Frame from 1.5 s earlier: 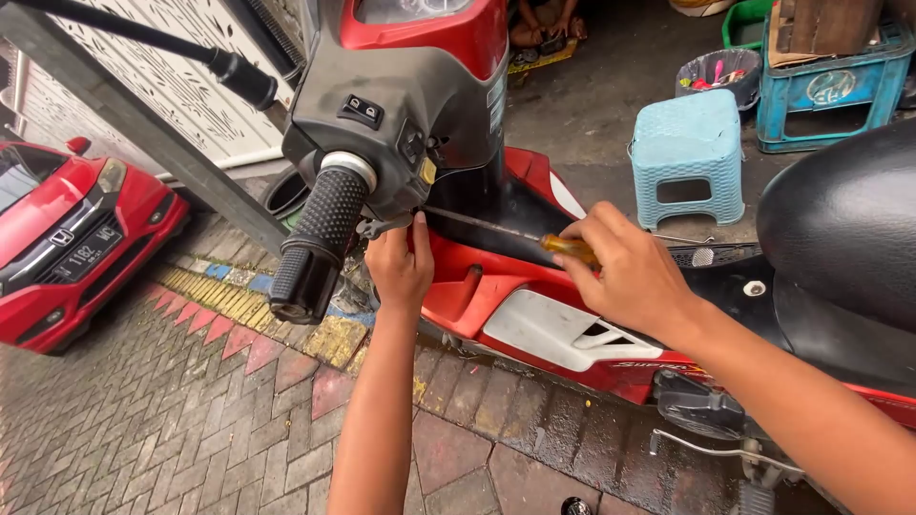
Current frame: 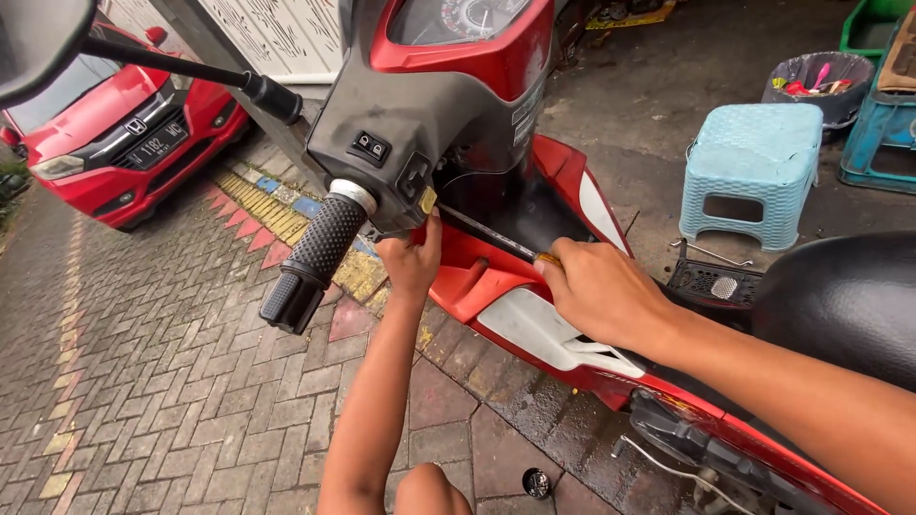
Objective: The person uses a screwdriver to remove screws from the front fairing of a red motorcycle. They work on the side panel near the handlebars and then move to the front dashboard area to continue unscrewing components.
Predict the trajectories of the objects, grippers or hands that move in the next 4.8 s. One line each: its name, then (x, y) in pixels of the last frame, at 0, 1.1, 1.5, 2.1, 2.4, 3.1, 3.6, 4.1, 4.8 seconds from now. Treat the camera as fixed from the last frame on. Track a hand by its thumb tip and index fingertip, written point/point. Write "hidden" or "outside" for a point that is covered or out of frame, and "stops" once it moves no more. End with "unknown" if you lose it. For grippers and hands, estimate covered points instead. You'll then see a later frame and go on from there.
left hand: (429, 214)/(420, 200) (435, 224)/(428, 213) (435, 223)/(431, 216) (434, 218)/(423, 204) (436, 217)/(430, 206) (441, 226)/(422, 211) stops
right hand: (545, 268)/(558, 274) (554, 268)/(547, 271) (552, 272)/(560, 259) (553, 275)/(560, 260) (554, 270)/(553, 264) (544, 284)/(559, 251) (547, 269)/(552, 254) (561, 249)/(562, 250) (550, 267)/(554, 260)

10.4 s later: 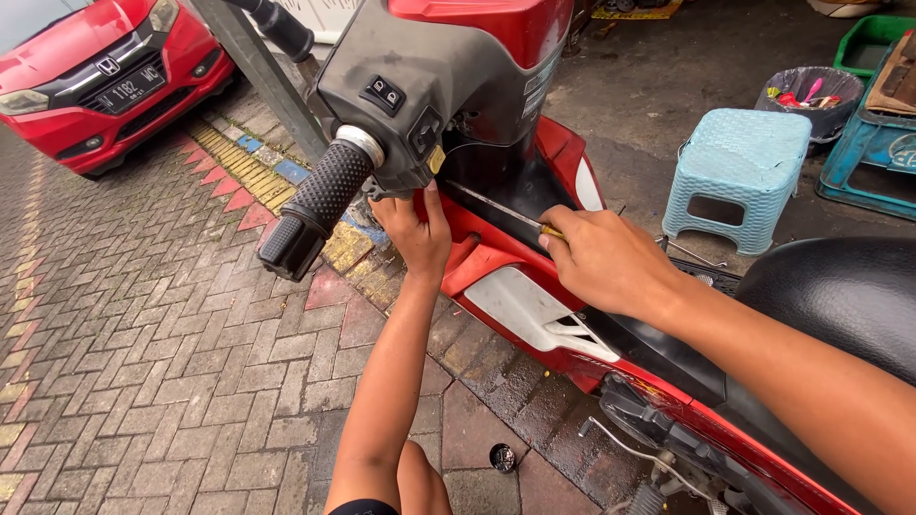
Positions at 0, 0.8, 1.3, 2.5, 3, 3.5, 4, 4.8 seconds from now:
left hand: (422, 187)/(404, 162) (409, 171)/(405, 159) (432, 185)/(406, 160) (430, 185)/(403, 162) (429, 187)/(406, 165) (433, 189)/(409, 168) (433, 188)/(415, 169) (411, 177)/(403, 155)
right hand: (551, 238)/(546, 226) (559, 235)/(555, 228) (546, 236)/(546, 221) (544, 236)/(541, 218) (551, 235)/(542, 217) (539, 252)/(525, 230) (539, 246)/(528, 221) (561, 260)/(540, 231)

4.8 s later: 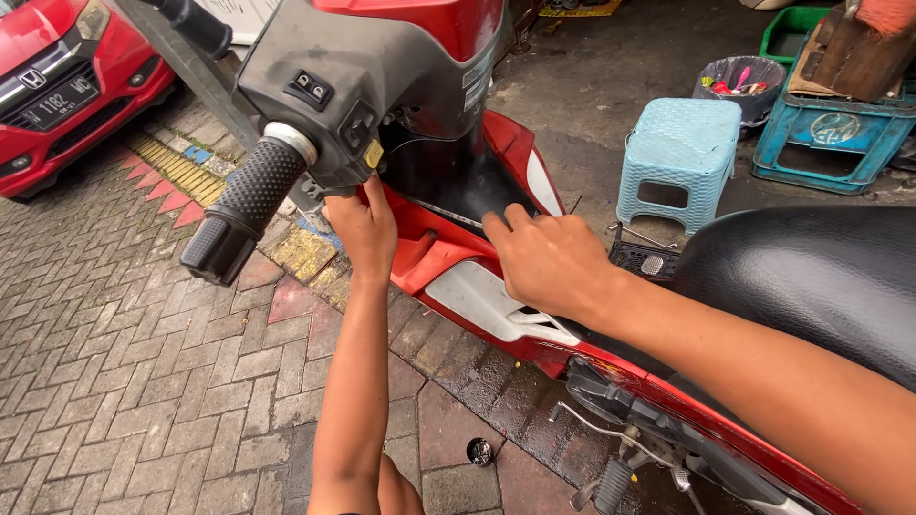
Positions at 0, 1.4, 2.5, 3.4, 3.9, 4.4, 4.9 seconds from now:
yellow-handled screwdriver: (469, 222) (487, 232) (490, 232) (496, 228) (494, 231) (470, 191) (469, 197)
left hand: (362, 176)/(352, 154) (385, 187)/(364, 165) (392, 181)/(362, 161) (381, 194)/(351, 172) (383, 192)/(359, 178) stops
right hand: (516, 248)/(494, 222) (530, 256)/(512, 233) (534, 253)/(514, 231) (542, 249)/(523, 229) (538, 253)/(521, 232) (510, 210)/(504, 197) (512, 214)/(500, 198)

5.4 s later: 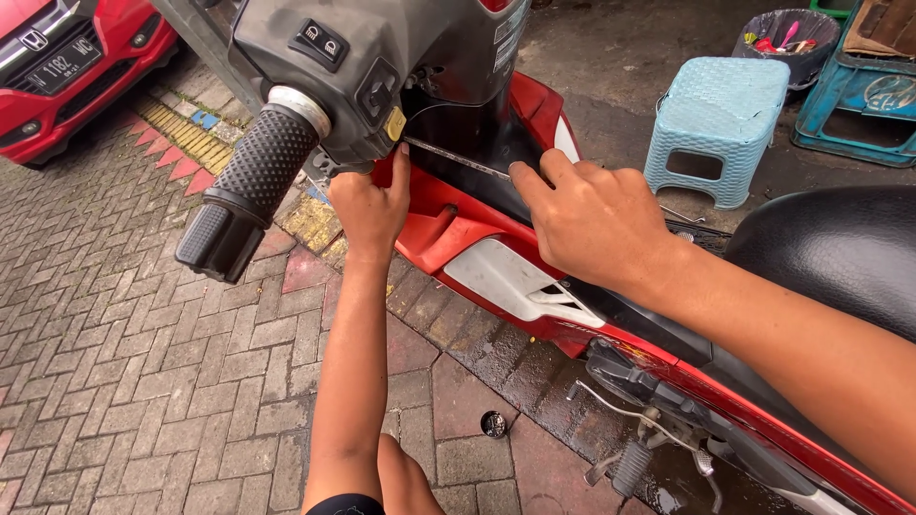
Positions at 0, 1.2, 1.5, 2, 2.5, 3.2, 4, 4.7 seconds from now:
yellow-handled screwdriver: (494, 172) (486, 204) (479, 189) (479, 193) (482, 189) (484, 188) (517, 199) (530, 179)
left hand: (396, 155)/(379, 145) (402, 158)/(388, 139) (400, 156)/(381, 138) (408, 155)/(392, 136) (404, 159)/(387, 136) (408, 148)/(387, 120) (382, 164)/(376, 141) (383, 143)/(381, 170)
right hand: (547, 194)/(525, 174) (509, 223)/(488, 217) (523, 231)/(499, 191) (521, 233)/(505, 202) (520, 222)/(507, 195) (525, 220)/(506, 190) (549, 217)/(556, 220) (561, 190)/(565, 201)

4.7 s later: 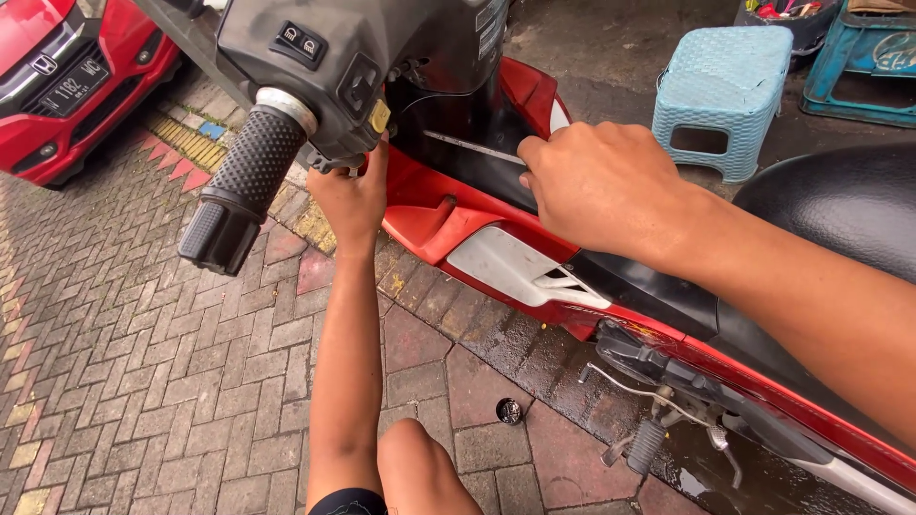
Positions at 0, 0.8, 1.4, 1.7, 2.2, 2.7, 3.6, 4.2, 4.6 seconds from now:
yellow-handled screwdriver: (511, 157) (510, 163) (500, 167) (478, 163) (475, 162) (473, 163) stops
left hand: (372, 134)/(372, 161) (383, 133)/(364, 109) (384, 146)/(368, 127) (394, 145)/(367, 120) (389, 145)/(365, 120) (391, 147)/(371, 124) (389, 149)/(374, 130) stops
right hand: (540, 165)/(548, 176) (537, 165)/(549, 178) (532, 176)/(535, 177) (517, 181)/(513, 166) (513, 183)/(505, 165) (513, 181)/(503, 164) (520, 207)/(495, 173) (501, 198)/(496, 177) (502, 195)/(497, 172)

